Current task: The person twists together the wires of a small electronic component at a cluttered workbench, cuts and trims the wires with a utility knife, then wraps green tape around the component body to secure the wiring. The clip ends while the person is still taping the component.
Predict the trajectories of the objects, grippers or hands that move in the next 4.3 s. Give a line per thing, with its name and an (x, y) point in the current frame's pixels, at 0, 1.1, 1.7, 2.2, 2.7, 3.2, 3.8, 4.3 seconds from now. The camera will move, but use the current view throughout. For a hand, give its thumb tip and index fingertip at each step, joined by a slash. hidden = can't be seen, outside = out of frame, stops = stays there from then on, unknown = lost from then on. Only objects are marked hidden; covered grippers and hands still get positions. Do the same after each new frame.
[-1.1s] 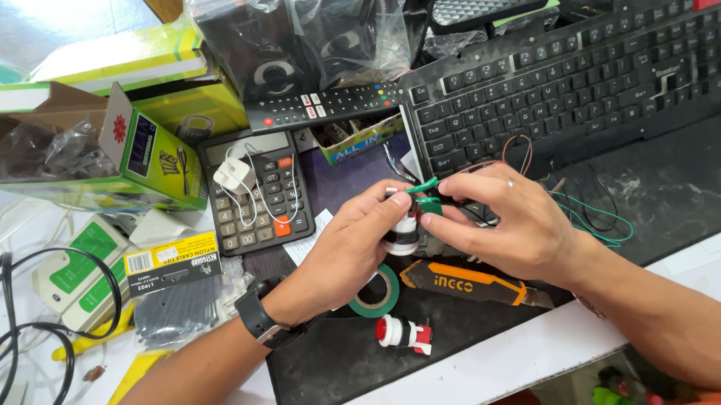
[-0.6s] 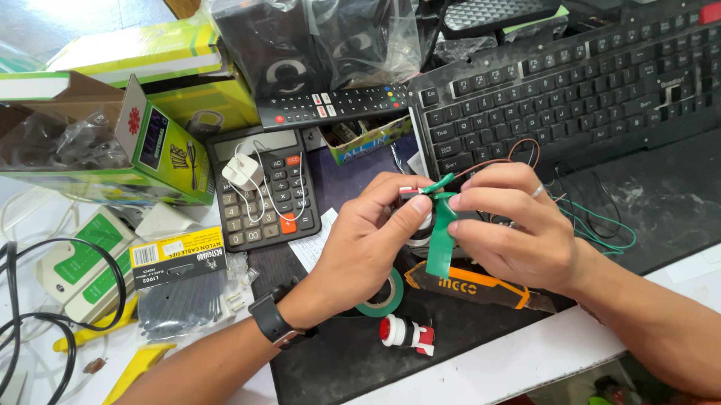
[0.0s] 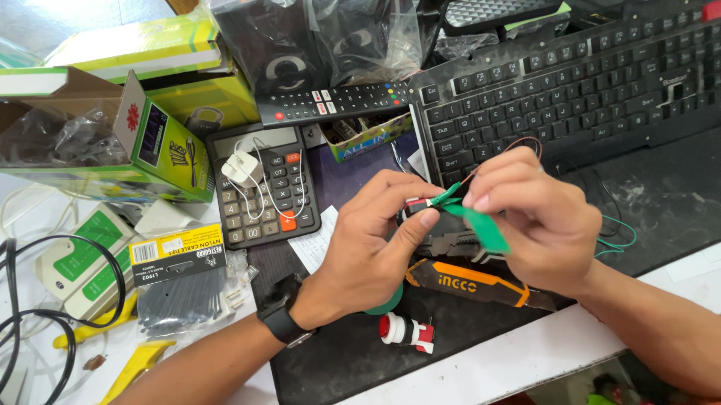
push-button switch with wires: (416, 208) (407, 224) (413, 241) (416, 244) (421, 249) (411, 226) (417, 235) (417, 225)
strip of green tape: (478, 222) (456, 213) (448, 220) (451, 218) (440, 228) (436, 222) (438, 232) (440, 224)
left hand: (434, 218)/(439, 196) (434, 239)/(428, 209) (438, 253)/(435, 230) (444, 259)/(432, 234) (443, 263)/(440, 235) (426, 241)/(423, 213) (427, 248)/(425, 218) (421, 238)/(434, 205)
right hand: (468, 216)/(479, 205) (480, 201)/(469, 184) (467, 195)/(470, 183) (467, 196)/(475, 186) (449, 203)/(458, 190) (447, 233)/(442, 212) (442, 242)/(437, 248) (456, 218)/(435, 228)

